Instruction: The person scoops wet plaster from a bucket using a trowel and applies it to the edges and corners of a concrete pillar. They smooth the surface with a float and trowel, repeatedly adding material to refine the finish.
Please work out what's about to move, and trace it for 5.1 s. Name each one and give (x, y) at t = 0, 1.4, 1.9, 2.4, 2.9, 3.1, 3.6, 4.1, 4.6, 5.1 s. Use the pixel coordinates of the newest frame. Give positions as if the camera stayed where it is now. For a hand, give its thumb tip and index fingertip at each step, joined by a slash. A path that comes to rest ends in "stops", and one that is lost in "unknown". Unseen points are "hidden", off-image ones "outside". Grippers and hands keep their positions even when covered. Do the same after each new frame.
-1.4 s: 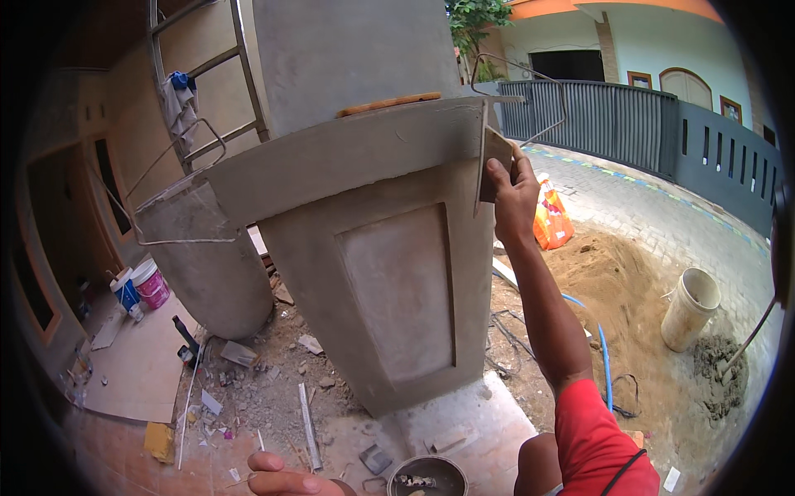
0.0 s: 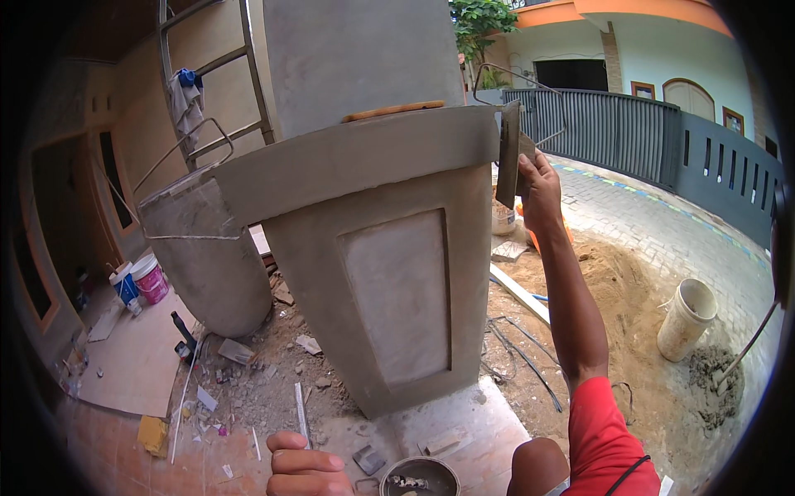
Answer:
rectangular plastering trowel with wooden handle: (513, 154) (437, 152) (501, 146) (278, 215) (338, 179) (299, 194) (300, 215) (300, 171) (410, 157) (293, 182)
left hand: outside outside/(367, 491) outside (299, 487)/(308, 489) outside outside outside/(214, 493) outside/(212, 493) outside/(216, 493) outside/(242, 493)
right hand: (521, 157)/(518, 142) (447, 174)/(464, 143) (502, 150)/(514, 136) (303, 216)/(312, 185) (343, 199)/(351, 158) (334, 208)/(319, 175) (330, 232)/(309, 209) (303, 196)/(316, 163) (412, 171)/(437, 150) (308, 214)/(314, 178)

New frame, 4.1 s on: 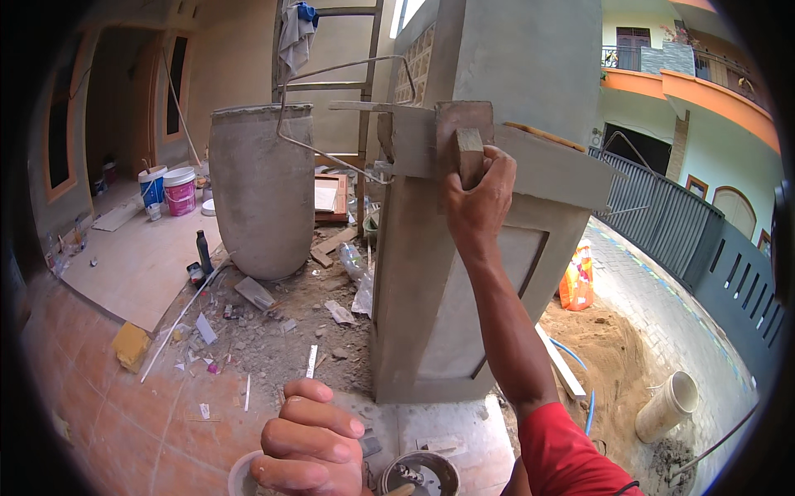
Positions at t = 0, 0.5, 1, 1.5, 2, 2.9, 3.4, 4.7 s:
rectangular plastering trowel with wooden handle: (465, 150) (540, 180) (452, 156) (620, 207) (583, 197) (501, 189) (451, 163) (506, 201)
left hand: (322, 491)/(325, 474) (337, 495)/(336, 474) (394, 485)/(391, 471) (458, 459)/(448, 451) (505, 466)/(494, 454) (322, 492)/(312, 466) (287, 485)/(277, 457) (268, 477)/(262, 459)
right hand: (455, 172)/(485, 151) (539, 192)/(563, 184) (450, 191)/(477, 163) (612, 211)/(627, 210) (587, 201)/(601, 194) (524, 199)/(504, 182) (476, 181)/(468, 150) (501, 211)/(521, 187)

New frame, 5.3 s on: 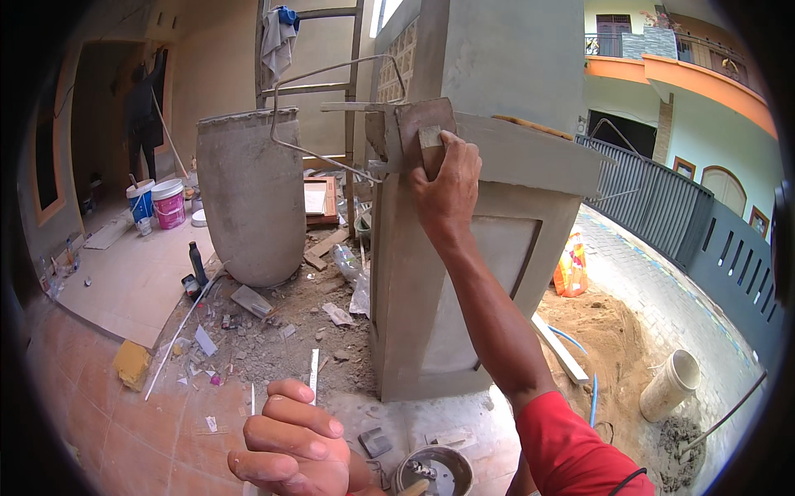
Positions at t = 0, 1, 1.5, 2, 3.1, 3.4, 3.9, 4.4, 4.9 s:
rectangular plastering trowel with wooden handle: (429, 146) (541, 163) (600, 205) (560, 178) (559, 173) (525, 163) (520, 228) (499, 164) (570, 189)
left hand: (293, 486)/(284, 465) (398, 471)/(394, 451) (497, 440)/(487, 429) (498, 464)/(487, 440) (333, 450)/(332, 426) (388, 451)/(385, 427) (455, 450)/(446, 432) (418, 450)/(409, 430) (376, 468)/(371, 442)
right hand: (430, 169)/(451, 137) (534, 175)/(558, 158) (607, 204)/(613, 197) (563, 181)/(577, 171) (569, 188)/(571, 162) (542, 179)/(541, 153) (534, 238)/(544, 216) (500, 170)/(519, 154) (577, 184)/(585, 178)

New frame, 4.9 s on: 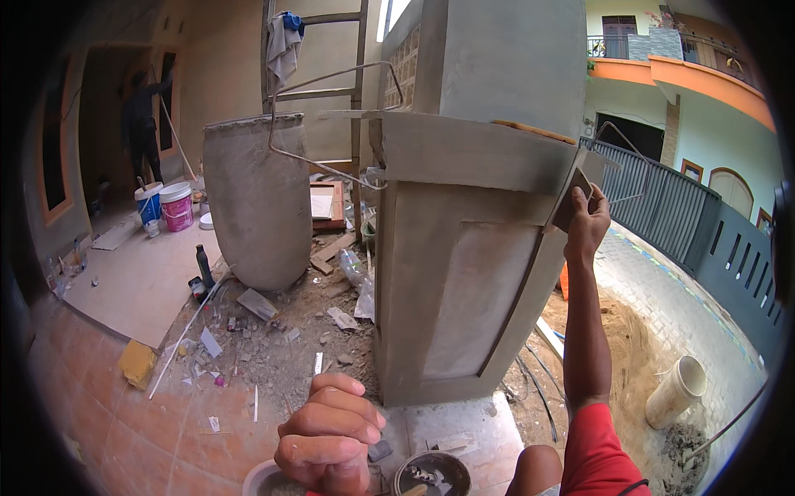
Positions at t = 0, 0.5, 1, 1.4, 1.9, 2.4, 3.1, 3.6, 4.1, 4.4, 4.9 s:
rectangular plastering trowel with wooden handle: (570, 193) (410, 158) (501, 146) (524, 180) (431, 152) (558, 186) (551, 176) (603, 209) (534, 174) (372, 181) (567, 253)
left hand: (354, 470)/(351, 445) (324, 479)/(320, 453) (260, 415)/(263, 396) (293, 358)/(294, 342) (316, 338)/(320, 322) (324, 347)/(325, 334) (394, 350)/(397, 337) (500, 370)/(508, 363) (480, 383)/(488, 376) (467, 407)/(473, 397) (472, 396)/(469, 385)
right hand: (576, 188)/(586, 183) (419, 163)/(438, 146) (505, 138)/(506, 112) (520, 168)/(531, 142) (432, 159)/(431, 127) (554, 181)/(561, 156) (551, 181)/(557, 157) (607, 203)/(616, 194) (537, 176)/(551, 162) (397, 182)/(412, 152) (576, 253)/(565, 236)

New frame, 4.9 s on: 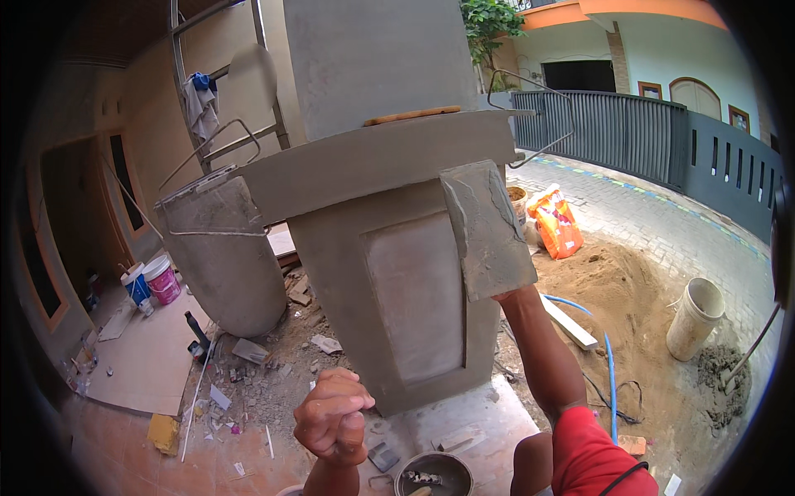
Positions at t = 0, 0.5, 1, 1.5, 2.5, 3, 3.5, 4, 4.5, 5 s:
rectangular plastering trowel with wooden handle: (488, 229) (544, 231) (487, 160) (434, 171) (488, 154) (463, 168) (342, 173) (328, 175) (410, 153) (362, 176)
left hand: (358, 416)/(355, 405) (457, 343)/(458, 330) (432, 385)/(431, 379) (405, 407)/(405, 403) (415, 439)/(415, 434) (429, 447)/(427, 443) (449, 456)/(446, 450) (451, 451)/(451, 444) (443, 457)/(441, 453) (456, 450)/(453, 442)
right hand: (500, 226)/(480, 212) (561, 228)/(544, 214) (485, 178)/(502, 156) (445, 193)/(458, 167) (486, 158)/(503, 147) (457, 177)/(477, 161) (336, 185)/(358, 164) (325, 193)/(345, 165) (409, 164)/(428, 142) (363, 201)/(381, 173)

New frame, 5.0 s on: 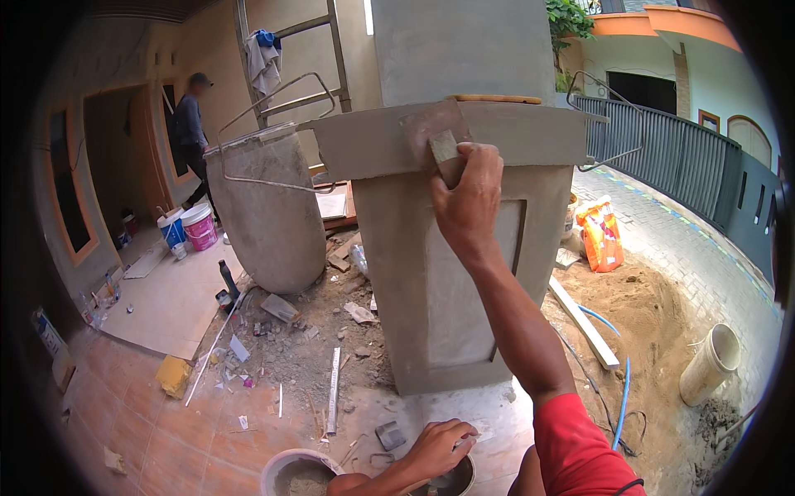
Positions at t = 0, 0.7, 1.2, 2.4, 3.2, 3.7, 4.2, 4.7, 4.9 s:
rectangular plastering trowel with wooden handle: (442, 149) (593, 155) (414, 141) (531, 146) (486, 178) (559, 176) (583, 172) (576, 157) (545, 148)
left hand: (472, 442)/(471, 434) (464, 449)/(464, 440) (463, 443)/(463, 434) (462, 440)/(462, 430) (458, 449)/(458, 441) (465, 445)/(464, 443) (469, 440)/(468, 438) (461, 449)/(460, 443) (459, 454)/(459, 447)
right hand: (438, 174)/(462, 150) (583, 157)/(603, 153) (412, 168)/(430, 141) (532, 148)/(551, 134) (507, 179)/(481, 166) (560, 186)/(563, 150) (585, 173)/(597, 151) (579, 154)/(591, 147) (545, 149)/(562, 139)

